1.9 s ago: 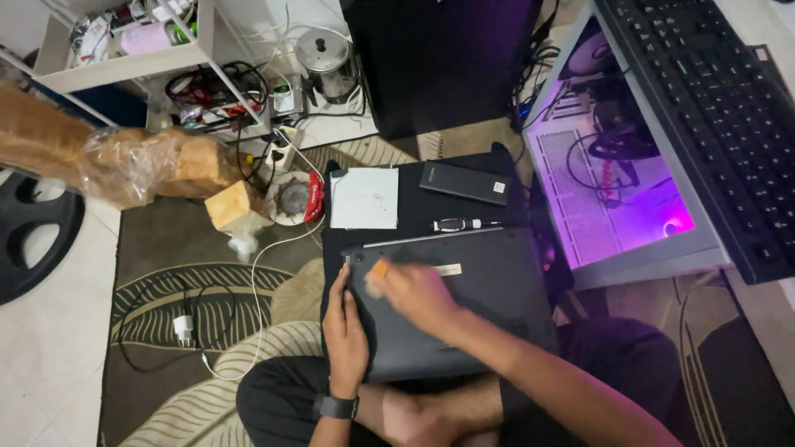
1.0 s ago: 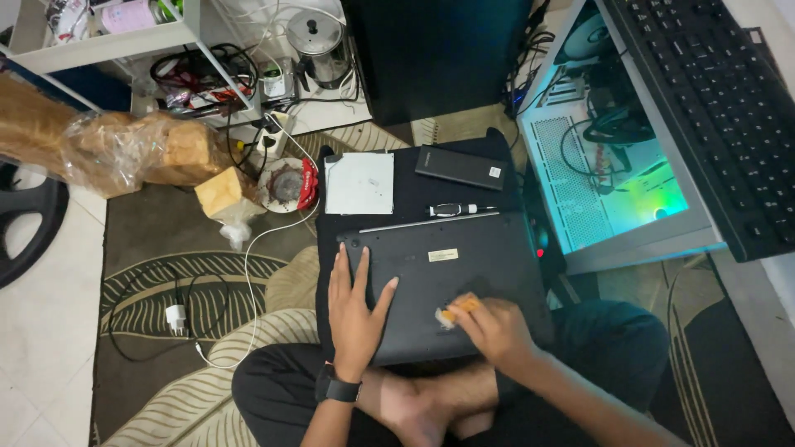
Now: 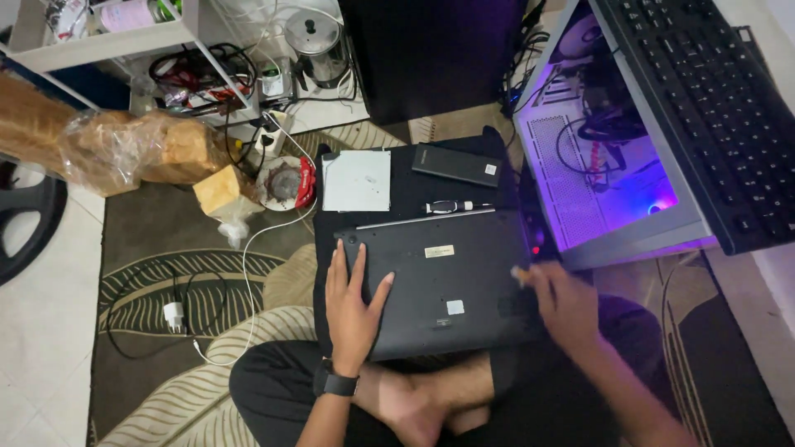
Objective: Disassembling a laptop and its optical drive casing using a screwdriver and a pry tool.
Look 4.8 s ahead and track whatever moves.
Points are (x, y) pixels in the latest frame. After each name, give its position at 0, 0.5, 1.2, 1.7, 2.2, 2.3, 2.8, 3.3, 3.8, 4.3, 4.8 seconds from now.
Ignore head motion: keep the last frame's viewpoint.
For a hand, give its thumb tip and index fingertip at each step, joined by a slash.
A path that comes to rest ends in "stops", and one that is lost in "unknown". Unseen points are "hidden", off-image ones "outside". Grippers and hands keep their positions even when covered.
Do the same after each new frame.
small orange-handled brush: (532, 274) (407, 343) (476, 220) hidden hidden hidden (410, 343) (442, 330) (405, 214) (411, 222) (533, 217)
left hand: (390, 279)/(363, 245) (381, 278)/(356, 246) (364, 273)/(357, 247) (359, 279)/(355, 247) (348, 279)/(353, 252) (350, 279)/(355, 253) (349, 286)/(364, 258) (363, 285)/(355, 258) (359, 293)/(342, 269) (376, 296)/(345, 267) (378, 296)/(347, 268)
right hand: (541, 275)/(537, 276) (402, 343)/(404, 345) (467, 219)/(477, 228) (364, 344)/(360, 350) (340, 372)/(344, 368) (342, 392)/(349, 386) (401, 348)/(400, 346) (442, 331)/(432, 333) (401, 229)/(404, 231) (420, 236)/(416, 239) (539, 216)/(527, 224)

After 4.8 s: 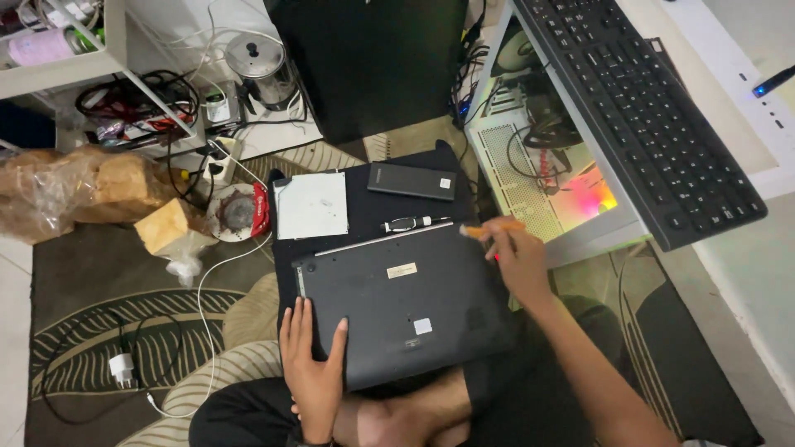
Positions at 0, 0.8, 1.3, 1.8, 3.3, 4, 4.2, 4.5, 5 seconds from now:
small orange-handled brush: (489, 230) (446, 351) (388, 221) (386, 204) stops
black and silver stubby screwdriver: (406, 223) (406, 223) (406, 223) (406, 223) (509, 204) (495, 206) (502, 206) (495, 206) (489, 210)
left hand: (342, 326)/(306, 300) (340, 326)/(306, 302) (318, 326)/(306, 300) (323, 325)/(308, 301) (343, 324)/(309, 296) stops
right hand: (495, 228)/(484, 236) (449, 350)/(440, 353) (383, 224)/(381, 228) (399, 212)/(408, 204) (486, 210)/(534, 186) (473, 213)/(514, 189) (482, 213)/(521, 188) (471, 213)/(514, 187) (466, 216)/(501, 191)

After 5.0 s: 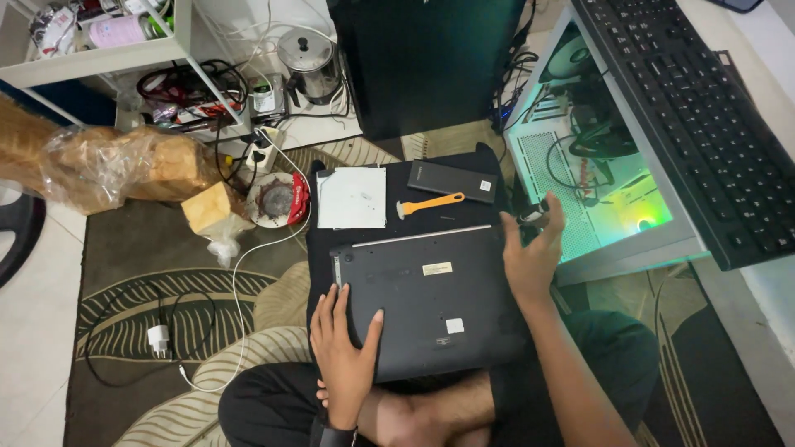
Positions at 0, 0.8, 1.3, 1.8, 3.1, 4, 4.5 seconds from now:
black and silver stubby screwdriver: (533, 215) (530, 213) (523, 214) (527, 212) (547, 215) (448, 220) (444, 225)
right hand: (506, 219)/(547, 196) (512, 220)/(547, 195) (509, 223)/(540, 197) (508, 216)/(542, 195) (522, 218)/(571, 202) (433, 235)/(458, 200) (433, 241)/(449, 214)

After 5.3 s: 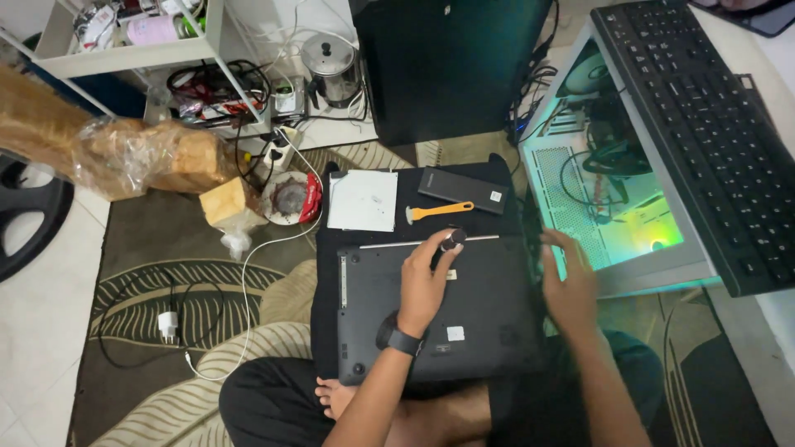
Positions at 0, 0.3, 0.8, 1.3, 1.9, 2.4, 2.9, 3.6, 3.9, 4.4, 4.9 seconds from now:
right hand: (542, 250)/(540, 232) (542, 287)/(540, 262) (542, 289)/(530, 266) (543, 285)/(528, 266) stops

